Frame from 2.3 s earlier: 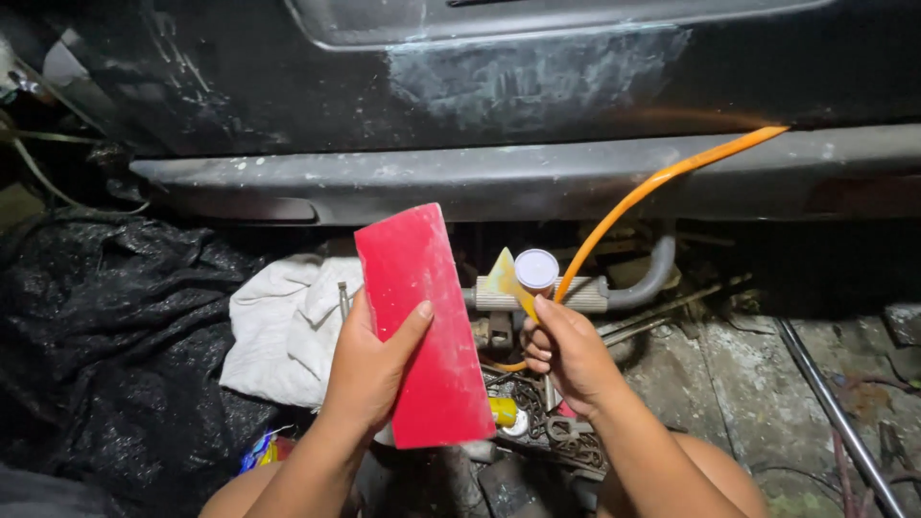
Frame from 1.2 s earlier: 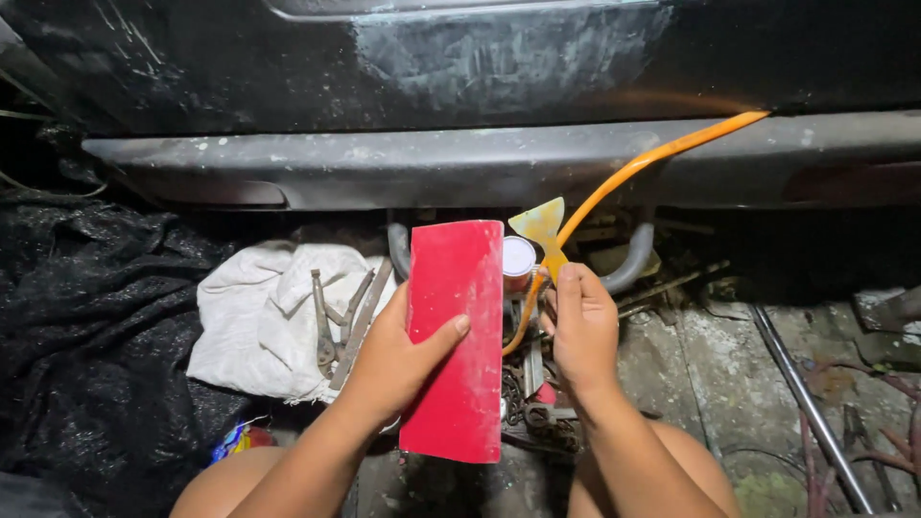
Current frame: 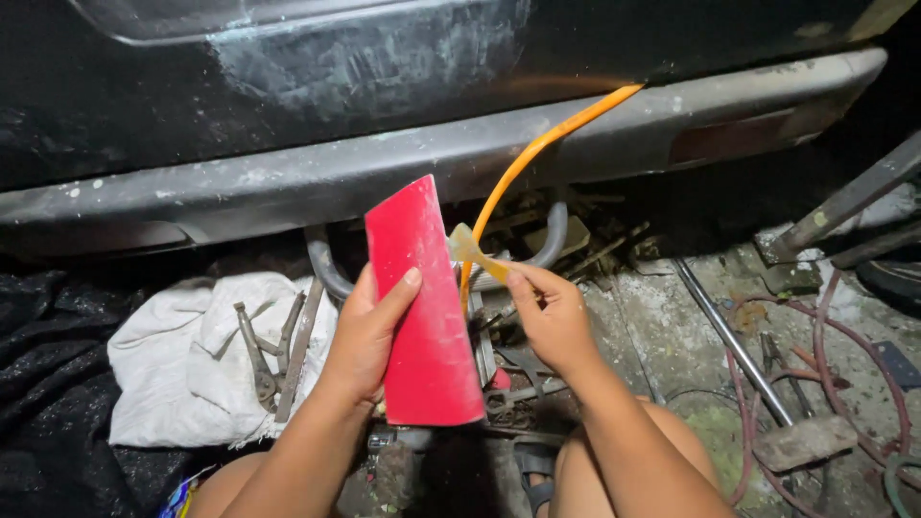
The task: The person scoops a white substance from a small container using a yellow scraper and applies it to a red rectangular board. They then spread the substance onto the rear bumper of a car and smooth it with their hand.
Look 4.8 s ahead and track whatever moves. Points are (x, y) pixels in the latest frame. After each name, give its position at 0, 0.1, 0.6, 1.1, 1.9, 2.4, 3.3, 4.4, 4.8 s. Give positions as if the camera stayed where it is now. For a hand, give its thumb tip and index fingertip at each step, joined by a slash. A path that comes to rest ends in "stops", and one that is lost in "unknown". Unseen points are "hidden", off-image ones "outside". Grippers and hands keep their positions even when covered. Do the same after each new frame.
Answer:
red rectangular board: (426, 307) (413, 284) (422, 284) (413, 329) (350, 375) (351, 374) (386, 355) (391, 340) (342, 322)
yellow plastic scraper: (479, 258) (497, 253) (492, 272) (485, 265) (443, 241) (394, 258) (453, 267) (445, 315) (428, 303)
left hand: (420, 274)/(413, 253) (416, 265)/(390, 245) (437, 279)/(402, 248) (426, 325)/(404, 297) (354, 339)/(358, 318) (348, 324)/(368, 308) (385, 312)/(393, 296) (378, 300)/(387, 276) (334, 294)/(332, 293)
right hand: (511, 271)/(497, 256) (524, 266)/(506, 266) (513, 279)/(509, 294) (498, 274)/(491, 286) (462, 261)/(445, 250) (419, 297)/(409, 267) (461, 271)/(458, 298) (456, 321)/(474, 352) (444, 306)/(439, 331)

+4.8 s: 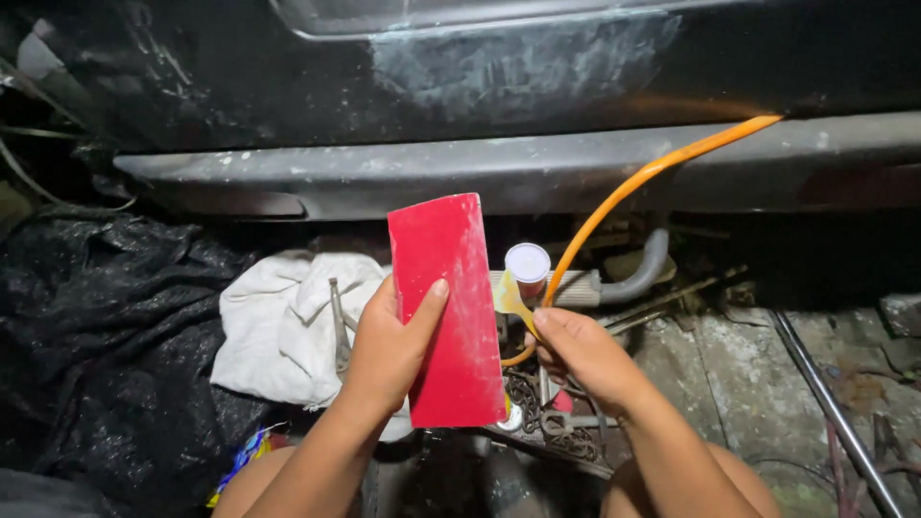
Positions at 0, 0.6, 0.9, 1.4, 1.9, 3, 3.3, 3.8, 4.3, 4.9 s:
red rectangular board: (448, 311) (413, 292) (416, 284) (421, 283) (467, 340) (471, 367) (440, 349) (500, 325) (445, 276) (451, 289)
yellow plastic scraper: (520, 308) (507, 296) (504, 307) (522, 310) (519, 325) (542, 287) (528, 286) (551, 274) (569, 264) (593, 263)
left hand: (446, 283)/(441, 282) (402, 278)/(403, 269) (412, 280)/(408, 276) (420, 282)/(418, 279) (479, 305)/(474, 321) (475, 313)/(490, 328) (440, 294)/(455, 320) (473, 317)/(470, 298) (437, 289)/(436, 283) (446, 294)/(448, 282)
right hand: (536, 314)/(526, 338) (524, 304)/(517, 325) (521, 318)/(512, 344) (542, 315)/(524, 313) (527, 327)/(518, 326) (555, 309)/(532, 295) (550, 308)/(527, 293) (565, 299)/(550, 291) (590, 294)/(570, 283) (605, 306)/(594, 281)

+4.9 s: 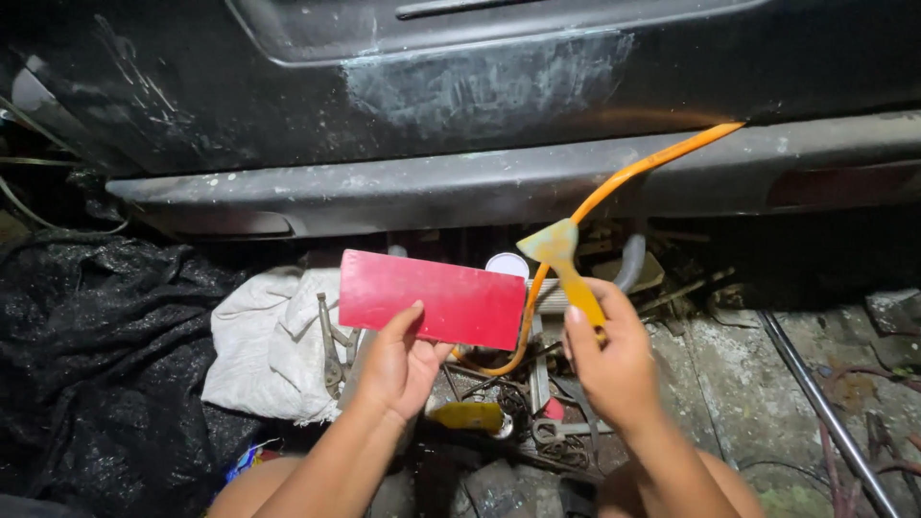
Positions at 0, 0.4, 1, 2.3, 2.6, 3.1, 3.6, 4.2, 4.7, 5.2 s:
red rectangular board: (432, 299) (445, 305) (445, 327) (433, 348) (442, 354) (428, 332) (441, 321) (514, 355) (466, 364) (435, 346)
yellow plastic scraper: (564, 269) (523, 300) (561, 272) (541, 282) (515, 298) (493, 304) (515, 320) (586, 280) (696, 283) (518, 305)
left hand: (426, 303)/(429, 292) (434, 317)/(436, 317) (419, 298)/(420, 275) (438, 305)/(442, 282) (449, 314)/(455, 281) (425, 298)/(420, 263) (460, 322)/(430, 298) (507, 379)/(509, 344) (468, 319)/(472, 307) (436, 307)/(441, 296)
right hand: (576, 310)/(566, 287) (537, 332)/(519, 328) (562, 316)/(539, 306) (549, 287)/(531, 327) (520, 302)/(528, 341) (506, 311)/(500, 345) (534, 325)/(535, 366) (598, 292)/(593, 335) (663, 314)/(651, 277) (537, 327)/(523, 304)

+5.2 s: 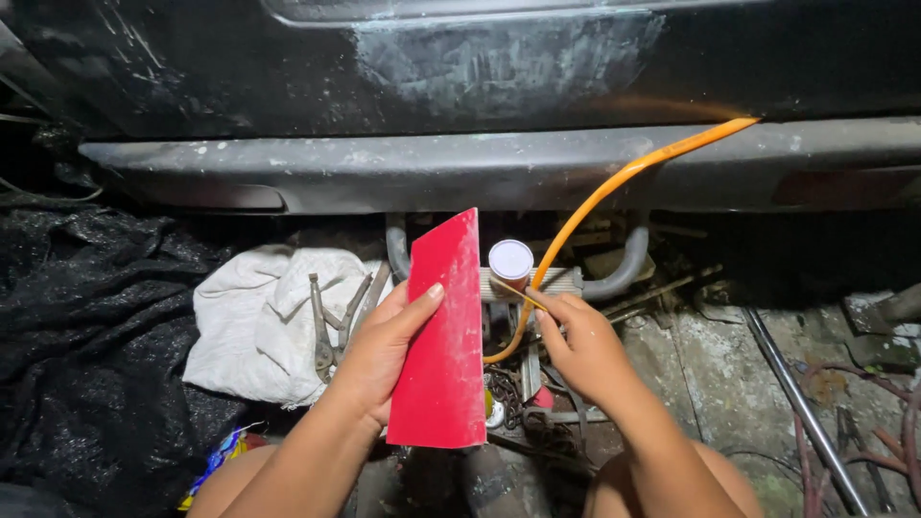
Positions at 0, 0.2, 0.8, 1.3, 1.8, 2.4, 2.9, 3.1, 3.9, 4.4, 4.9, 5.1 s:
red rectangular board: (440, 334) (434, 324) (400, 272) (389, 245) (409, 249) (469, 364) (416, 309) (405, 305) (400, 254) (383, 233) stops
yellow plastic scraper: (521, 294) (522, 275) (613, 268) (528, 280) (506, 278) (513, 267) (486, 273) (498, 283) (525, 194) (547, 55) (488, 62) (397, 92)
left hand: (444, 293)/(447, 282) (426, 289)/(420, 269) (401, 294)/(373, 266) (402, 259)/(370, 235) (416, 271)/(420, 263) (458, 342)/(470, 312) (397, 297)/(400, 264) (406, 300)/(381, 262) (394, 239)/(379, 226) (379, 217)/(360, 205) stops
right hand: (539, 316)/(526, 292) (555, 302)/(536, 293) (596, 310)/(571, 292) (553, 308)/(539, 334) (530, 301)/(539, 341) (542, 298)/(540, 256) (520, 294)/(506, 280) (534, 290)/(518, 312) (561, 194)/(561, 203) (602, 65)/(622, 72) (548, 82)/(570, 95) (466, 112)/(489, 125)

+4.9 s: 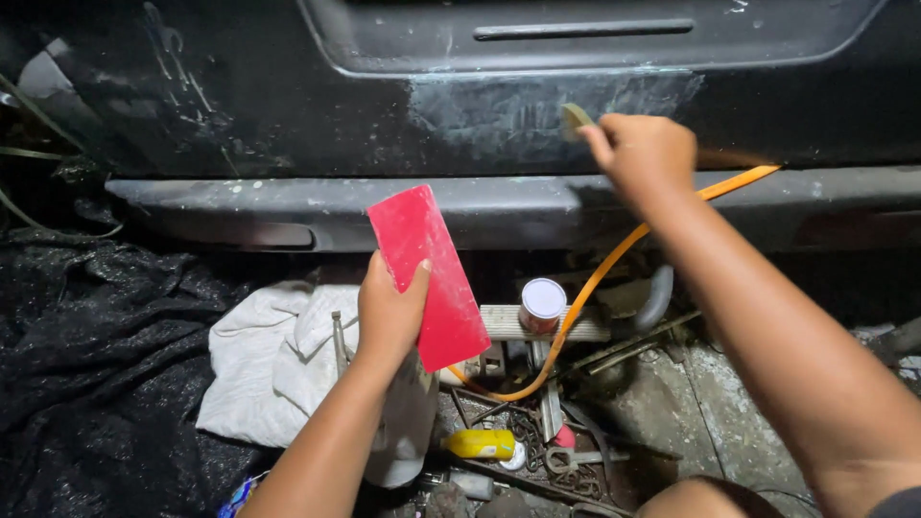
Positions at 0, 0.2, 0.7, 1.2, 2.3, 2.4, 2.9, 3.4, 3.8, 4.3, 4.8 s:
red rectangular board: (427, 278) (431, 274) (439, 265) (458, 262) (445, 260) (442, 258) (413, 248) (414, 252) (430, 253) (445, 253) (454, 253)
yellow plastic scraper: (587, 128) (503, 156) (560, 242) (536, 189) (544, 187) stops
left hand: (431, 265)/(412, 255) (430, 261)/(411, 250) (427, 265)/(410, 250) (448, 262)/(423, 243) (432, 255)/(423, 249) (428, 254)/(418, 246) (398, 247)/(389, 238) (396, 249)/(389, 240) (412, 251)/(405, 245) (430, 249)/(420, 236) (440, 250)/(430, 241)
right hand: (587, 133)/(608, 146) (510, 160)/(531, 173) (568, 266)/(559, 244) (556, 201)/(533, 189) (534, 144)/(597, 97) (490, 179)/(518, 113) (424, 158)/(435, 91) (435, 154)/(417, 76) (449, 151)/(416, 89) (575, 148)/(610, 91) (606, 127)/(677, 83)

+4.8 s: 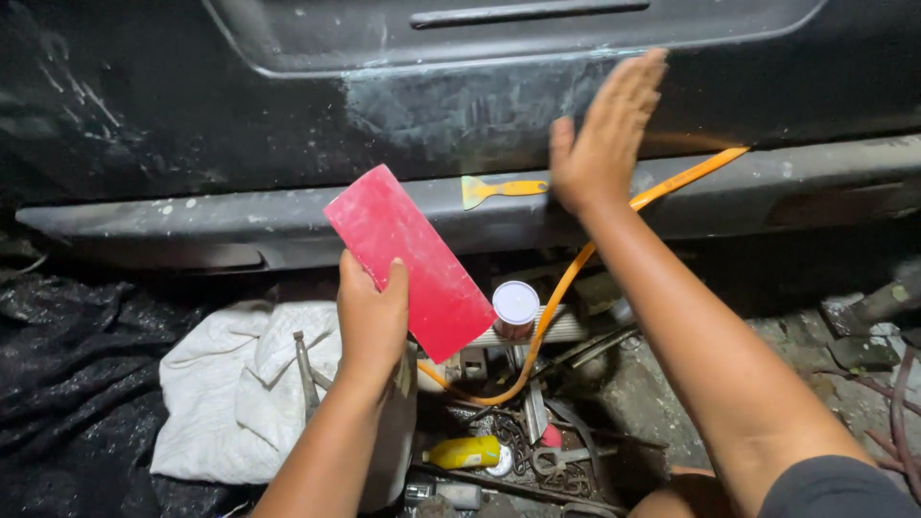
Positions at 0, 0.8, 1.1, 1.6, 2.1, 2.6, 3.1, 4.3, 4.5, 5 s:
red rectangular board: (410, 263) (401, 266) (388, 271) (381, 272) (385, 271) (393, 271) (409, 275) (387, 279) (373, 279) (392, 279)
yellow plastic scraper: (502, 189) (502, 189) (502, 189) (502, 189) (502, 189) (528, 196) (697, 53) (662, 32) (675, 48) (631, 51)
left hand: (394, 261)/(384, 251) (386, 263)/(374, 252) (370, 269)/(359, 259) (364, 270)/(353, 260) (381, 274)/(357, 252) (386, 274)/(361, 251) (397, 273)/(386, 259) (373, 278)/(365, 267) (359, 279)/(350, 270) (377, 277)/(367, 265)
right hand: (565, 115)/(636, 63) (559, 119)/(619, 56) (553, 117)/(614, 50) (546, 134)/(581, 64) (519, 209)/(516, 157) (550, 201)/(542, 188) (680, 55)/(708, 48) (662, 30)/(692, 27) (670, 46)/(703, 40) (621, 52)/(646, 48)

